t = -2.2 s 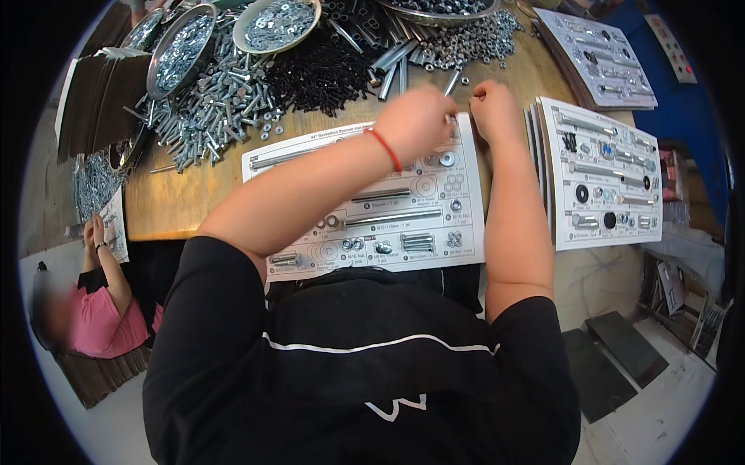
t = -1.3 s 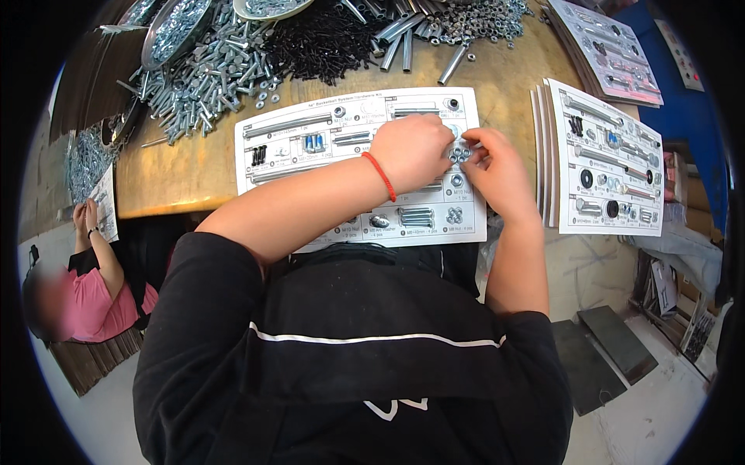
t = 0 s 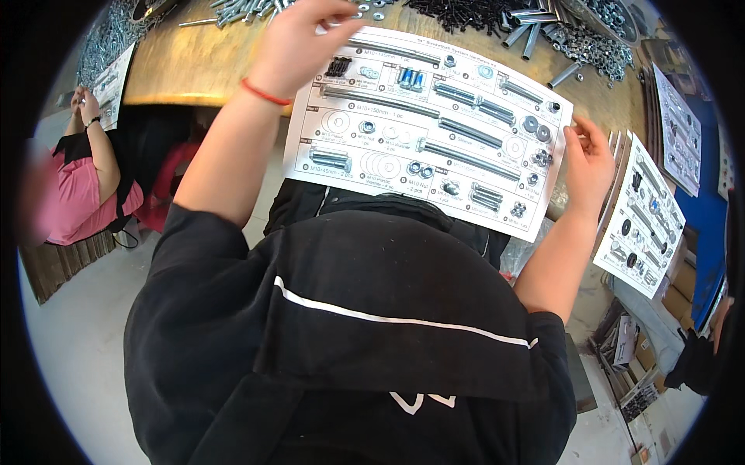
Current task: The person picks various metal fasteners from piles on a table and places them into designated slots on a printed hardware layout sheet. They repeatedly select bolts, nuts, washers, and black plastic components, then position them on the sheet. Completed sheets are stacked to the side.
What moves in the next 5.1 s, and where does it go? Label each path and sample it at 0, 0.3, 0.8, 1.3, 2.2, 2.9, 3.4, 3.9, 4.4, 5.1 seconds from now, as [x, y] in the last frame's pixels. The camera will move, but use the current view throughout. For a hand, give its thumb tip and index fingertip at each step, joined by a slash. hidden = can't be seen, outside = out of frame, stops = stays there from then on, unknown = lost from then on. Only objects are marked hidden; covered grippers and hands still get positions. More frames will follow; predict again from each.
black plastic washer: hidden hidden hidden hidden [377, 61] [391, 109] [419, 116] [415, 179] [407, 165] hidden
left hand: [362, 22]/[361, 12] [295, 58]/[287, 62] [297, 65]/[293, 68] [296, 67]/[292, 71] [355, 16]/[401, 23] [377, 54]/[436, 61] [395, 86]/[441, 112] [412, 209]/[431, 177] [362, 157]/[376, 132] [360, 198]/[373, 177]
right hand: [567, 132]/[574, 120] [579, 117]/[587, 130] unknown

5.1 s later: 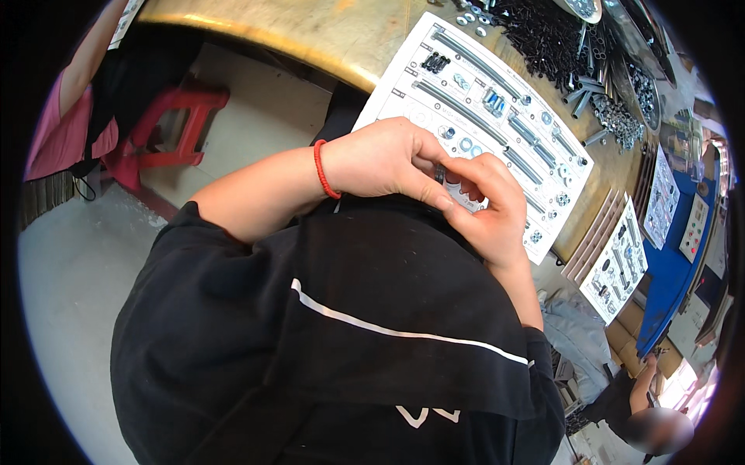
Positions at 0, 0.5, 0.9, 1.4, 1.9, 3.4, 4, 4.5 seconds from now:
printed hardware layout sheet: [480, 130] [480, 130] [480, 130] [480, 130] [480, 130] [483, 144] [546, 175] [597, 250]
left hand: [444, 204]/[446, 184] [377, 132]/[386, 111] [419, 185]/[432, 165] [425, 154]/[429, 134] [439, 135]/[441, 123] [379, 62]/[395, 59] [437, 43]/[458, 51] [585, 174]/[585, 175]
right hand: [446, 197]/[444, 162] [421, 131]/[439, 118] [432, 181]/[427, 148] [540, 192]/[552, 185] [552, 203]/[567, 195] [566, 225]/[573, 213] [603, 264]/[610, 253] [614, 316]/[617, 311]

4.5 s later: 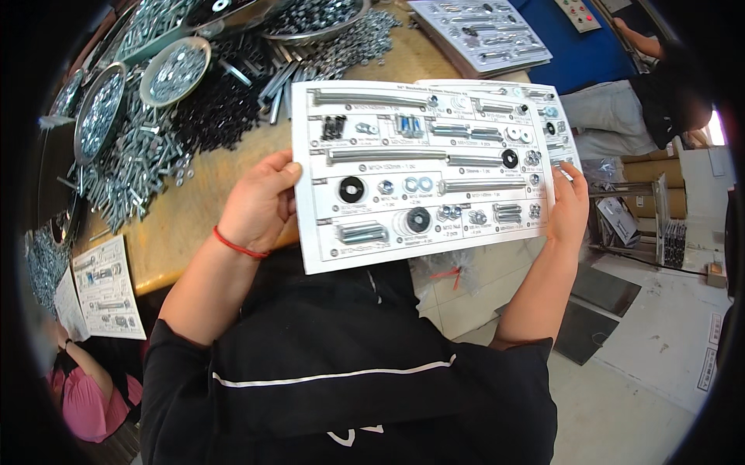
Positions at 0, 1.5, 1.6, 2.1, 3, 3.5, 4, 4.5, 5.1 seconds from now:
printed hardware layout sheet: [425, 169] [479, 132] [479, 132] [479, 132] [479, 132] hidden hidden hidden hidden
printed hardware layout sheet: [107, 291] [107, 291] [107, 291] [122, 274] [174, 274] [239, 232] [269, 214] stops
left hand: [300, 163]/[320, 152] [240, 187]/[247, 197] [166, 221]/[174, 228] [118, 323]/[119, 313] [176, 318]/[174, 306] [174, 316]/[180, 312] [188, 275]/[189, 279] [200, 171]/[195, 172] [180, 186]/[177, 191]
right hand: [557, 173]/[559, 163] [527, 137]/[508, 118] [423, 143]/[402, 138] [224, 241]/[227, 243] [240, 263]/[238, 265] [354, 206]/[347, 207] [379, 157]/[384, 152] [213, 156]/[219, 154] [216, 166]/[219, 162]

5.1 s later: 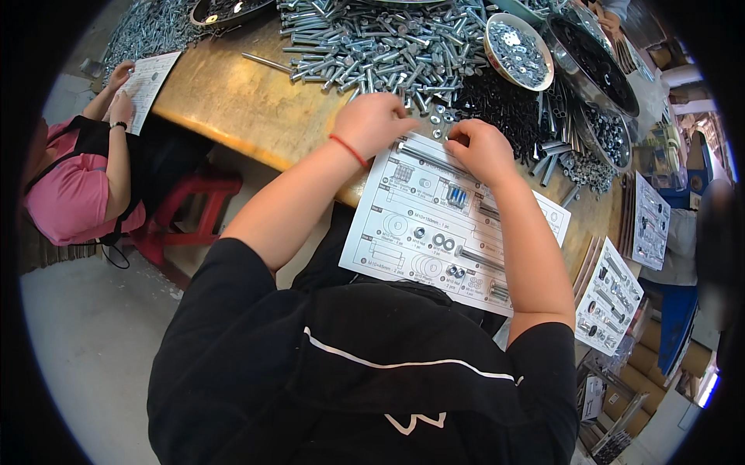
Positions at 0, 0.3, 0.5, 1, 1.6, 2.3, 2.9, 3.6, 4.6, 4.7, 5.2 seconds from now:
small silver washers: [446, 133] [445, 115] [448, 113] [453, 114] [454, 119] [455, 122] [454, 124] [439, 131] [473, 280] stops
left hand: [416, 125]/[399, 121] [375, 122]/[366, 124] [379, 122]/[370, 127] [379, 120]/[371, 127] unknown
right hand: [452, 142]/[454, 140] [452, 115]/[452, 113] [454, 118]/[457, 117] [459, 121]/[459, 111] [466, 124]/[463, 117] [467, 124]/[469, 123] [463, 131]/[465, 125] [443, 139]/[447, 134] [484, 286]/[480, 282] [484, 287]/[480, 279] [503, 268]/[511, 271]

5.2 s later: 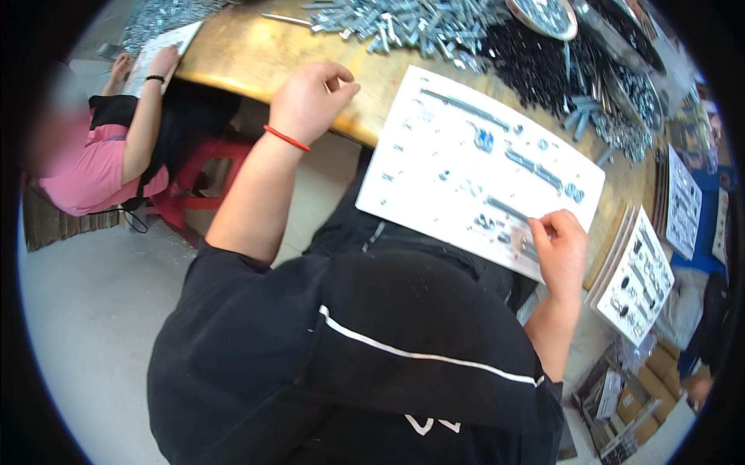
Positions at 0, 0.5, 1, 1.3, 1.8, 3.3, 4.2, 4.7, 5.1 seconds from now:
short silver hex bolt: hidden hidden [390, 44] [385, 68] [408, 194] [418, 196] stops
short silver hex bolt: hidden [440, 48] [461, 59] [456, 172] [417, 204] stops
long thin silver bolt: [287, 19] [287, 19] [287, 19] hidden hidden outside [465, 161] stops
left hand: [358, 90]/[350, 84] [396, 48]/[375, 43] [394, 53]/[382, 53] [393, 83]/[391, 80] [400, 204]/[406, 187] outside [415, 151]/[419, 132] [411, 145]/[413, 128] [402, 113]/[397, 115]
right hand: [534, 223]/[543, 227] [443, 63]/[444, 40] [456, 66]/[466, 61] [462, 183]/[469, 175] [429, 217]/[436, 208] [491, 190]/[500, 173] [510, 190]/[513, 182] [521, 184]/[526, 178] [585, 121]/[583, 103]

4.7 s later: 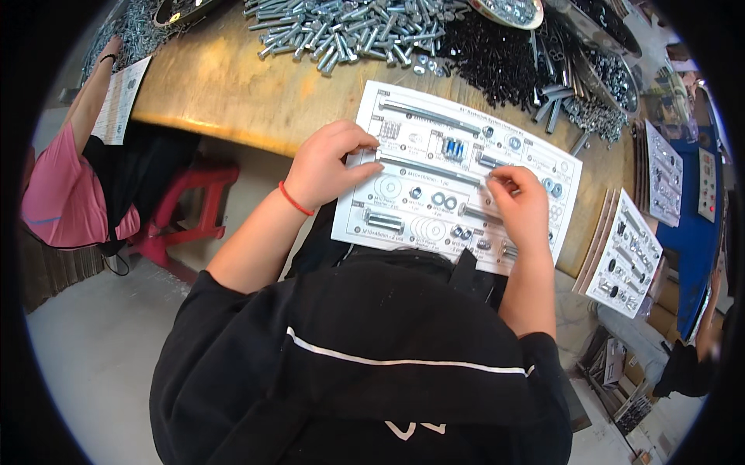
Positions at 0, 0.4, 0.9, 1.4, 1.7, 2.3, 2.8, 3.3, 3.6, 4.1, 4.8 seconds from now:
silver metal sleeve tube: hidden [549, 94] [564, 141] [503, 199] [507, 206] stops
small black screws: hidden hidden hidden hidden hidden hidden hidden [439, 52] [455, 79] [408, 96] [393, 126]
small black screws: hidden hidden hidden hidden hidden hidden [500, 96] [505, 102] [497, 101] [500, 99] [404, 124]
left hand: [372, 162]/[372, 144] [358, 129]/[354, 132] [352, 128]/[349, 132] [348, 123]/[343, 114] [384, 147]/[366, 105] [431, 84]/[418, 68] [433, 70]/[425, 61] [434, 61]/[433, 58] [456, 83]/[449, 77] [405, 88]/[407, 87] [388, 136]/[389, 129]
right hand: [493, 183]/[497, 176] [554, 105]/[551, 86] [573, 158]/[579, 149] [519, 206]/[523, 192] [560, 217]/[579, 205] [544, 159]/[551, 141] [500, 104]/[502, 101] [511, 110]/[509, 105] [500, 104]/[502, 105] [500, 99]/[503, 99] [411, 123]/[409, 123]

